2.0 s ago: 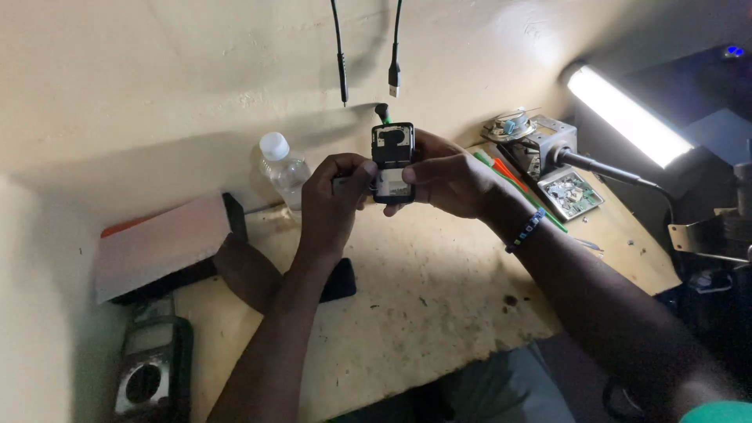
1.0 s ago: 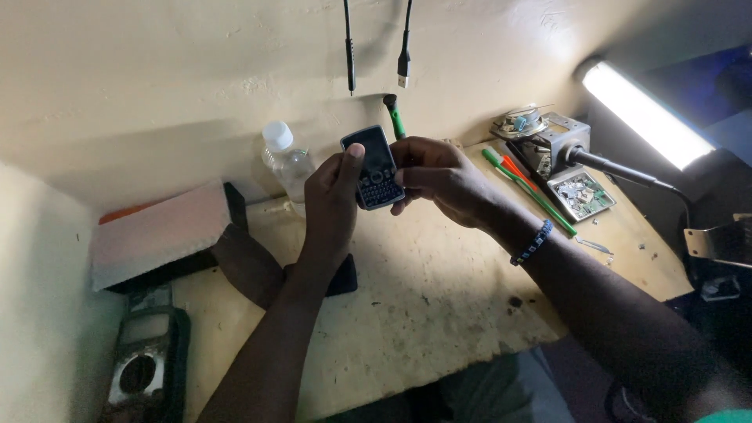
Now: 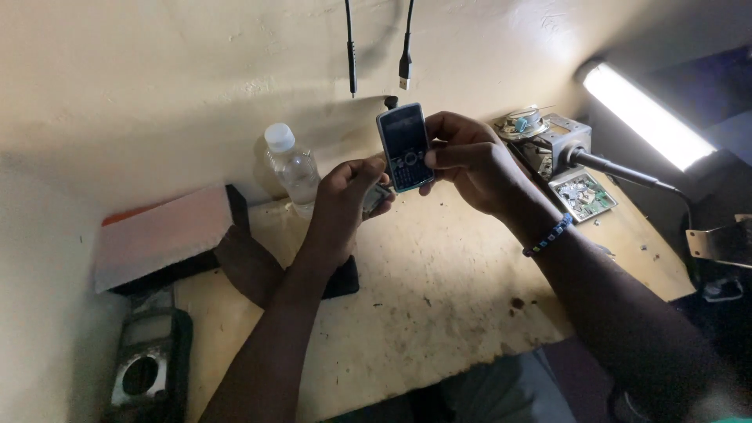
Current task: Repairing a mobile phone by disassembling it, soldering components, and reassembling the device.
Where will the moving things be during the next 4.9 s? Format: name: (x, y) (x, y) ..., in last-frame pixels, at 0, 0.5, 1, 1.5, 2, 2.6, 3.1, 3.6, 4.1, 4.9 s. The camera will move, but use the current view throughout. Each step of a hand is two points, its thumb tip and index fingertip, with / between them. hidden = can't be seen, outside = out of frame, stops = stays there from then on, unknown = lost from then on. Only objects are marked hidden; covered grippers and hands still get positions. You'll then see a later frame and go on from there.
black keypad mobile phone: (405, 148) (398, 155) (372, 179) (341, 198) (348, 204) (344, 205) (346, 205) (347, 205) (348, 204) (375, 183)
phone battery with white wires: (376, 197) (377, 198) (379, 199) (380, 200) (388, 205) (372, 207) (371, 212) (371, 215) (371, 212) hidden
left hand: (381, 156)/(379, 168) (384, 168)/(374, 148) (355, 139)/(380, 164) (311, 145)/(356, 188) (322, 147)/(359, 196) (319, 149)/(358, 189) (322, 148)/(359, 189) (322, 148)/(361, 190) (319, 148)/(357, 189) (331, 151)/(372, 170)
right hand: (425, 158)/(411, 139) (420, 166)/(403, 141) (399, 172)/(388, 161) (391, 198)/(387, 181) (397, 201)/(397, 173) (385, 207)/(379, 179) (370, 212)/(370, 188) (373, 213)/(365, 193) (371, 199)/(365, 199) (386, 196)/(375, 185)

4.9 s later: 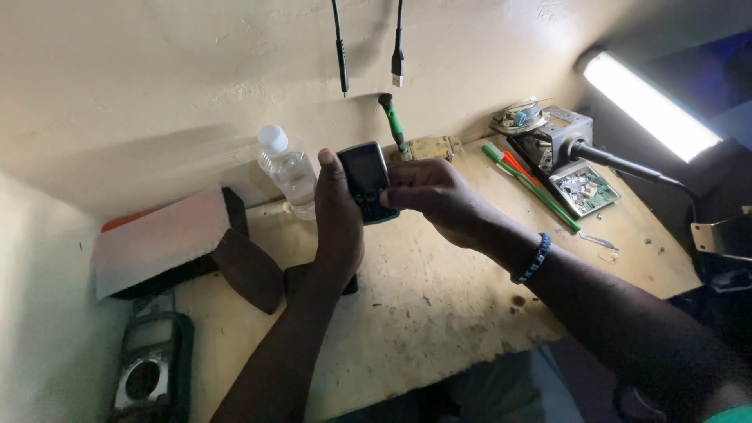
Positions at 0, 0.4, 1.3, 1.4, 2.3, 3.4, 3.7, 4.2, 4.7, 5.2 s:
black keypad mobile phone: (369, 183) (389, 149) (383, 161) stops
left hand: (322, 152)/(366, 169) (385, 161)/(372, 154) (367, 172)/(373, 170) stops
right hand: (381, 196)/(369, 184) (397, 161)/(382, 157) (394, 176)/(378, 169) (393, 175)/(376, 167) (393, 174)/(374, 170) (388, 175)/(370, 170) stops

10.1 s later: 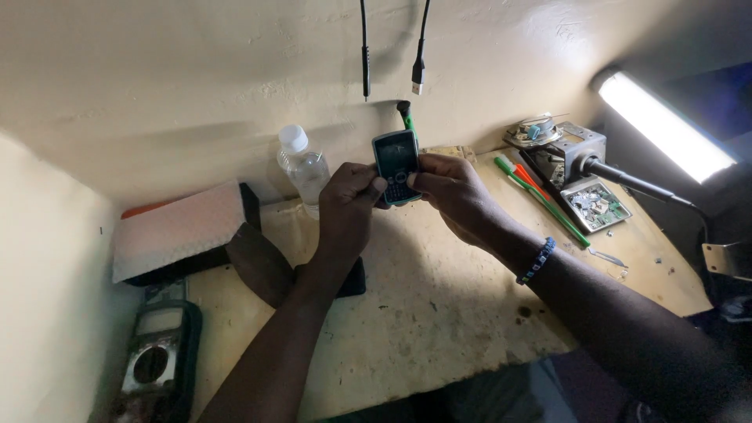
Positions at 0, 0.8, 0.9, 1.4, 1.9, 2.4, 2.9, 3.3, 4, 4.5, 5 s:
black keypad mobile phone: (398, 166) (397, 166) (396, 166) (397, 165) (400, 164) (401, 166) (398, 161) (373, 170) (378, 177) (387, 192) (406, 231)
phone battery with white wires: hidden hidden hidden hidden hidden hidden hidden (390, 187) (400, 181) (421, 215) (435, 228)
left hand: (378, 177)/(387, 178) (378, 177)/(388, 179) (378, 177)/(388, 181) (378, 178)/(388, 182) (376, 174)/(387, 171) (374, 170)/(383, 170) (392, 162)/(386, 162) (362, 163)/(384, 178) (367, 160)/(384, 161) (377, 169)/(374, 148) (414, 199)/(408, 187)
right hand: (404, 181)/(388, 173) (403, 179)/(388, 172) (404, 180)/(388, 173) (405, 179)/(389, 172) (406, 177)/(391, 169) (413, 176)/(397, 171) (405, 178)/(401, 166) (399, 177)/(390, 161) (405, 180)/(397, 162) (432, 202)/(416, 193) (444, 212)/(422, 211)

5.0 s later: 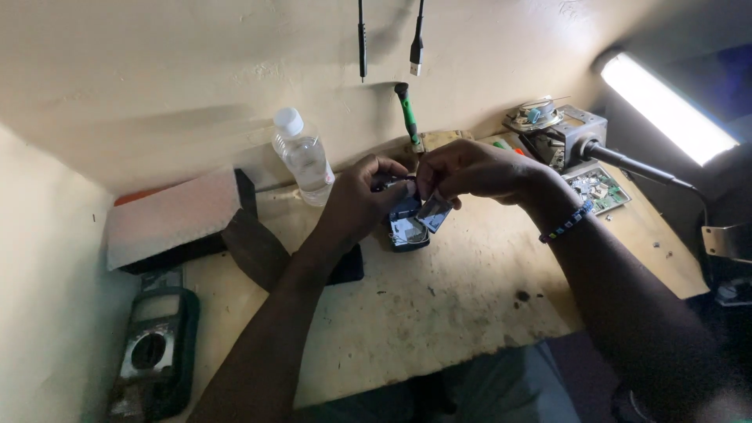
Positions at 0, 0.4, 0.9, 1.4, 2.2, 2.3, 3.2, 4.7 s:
black keypad mobile phone: (404, 216) (418, 233) (425, 233) stops
phone battery with white wires: (434, 213) (434, 199) (426, 200) (409, 185) hidden hidden (394, 205) (396, 231)
black corded soldering iron: (613, 156) (613, 156) (613, 156) (613, 156) (613, 156) (613, 156) (619, 156) (626, 165)
left hand: (412, 183)/(406, 171) (412, 200)/(418, 189) (411, 189)/(417, 179) (411, 201)/(410, 195) (424, 200)/(410, 201) (426, 199)/(413, 202) (435, 207)/(434, 209) (418, 265)/(424, 249)
right hand: (443, 197)/(421, 196) (441, 191)/(422, 189) (434, 186)/(418, 183) (413, 173)/(407, 164) (453, 97)/(440, 126) (468, 86)/(450, 120) (625, 135)/(627, 149) (666, 169)/(634, 161)

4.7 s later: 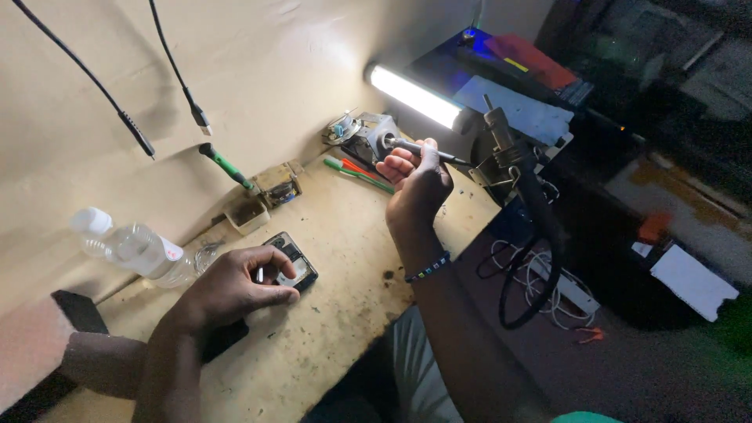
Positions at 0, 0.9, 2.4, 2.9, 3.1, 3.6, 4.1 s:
phone battery with white wires: (260, 275) (257, 237) hidden hidden hidden hidden hidden
black corded soldering iron: (410, 148) (407, 143) (404, 132) (310, 148) (287, 187) (281, 206) (282, 215)
left hand: (293, 295)/(294, 278) (294, 236)/(288, 221) (339, 201)/(344, 198) (263, 240)/(268, 237) (255, 257)/(261, 253) (261, 287)/(262, 275) (266, 284)/(263, 280)
right hand: (431, 143)/(415, 144) (415, 135)/(413, 135) (416, 124)/(407, 133) (307, 124)/(300, 135) (277, 170)/(271, 177) (264, 194)/(263, 200) (270, 222)/(270, 211)

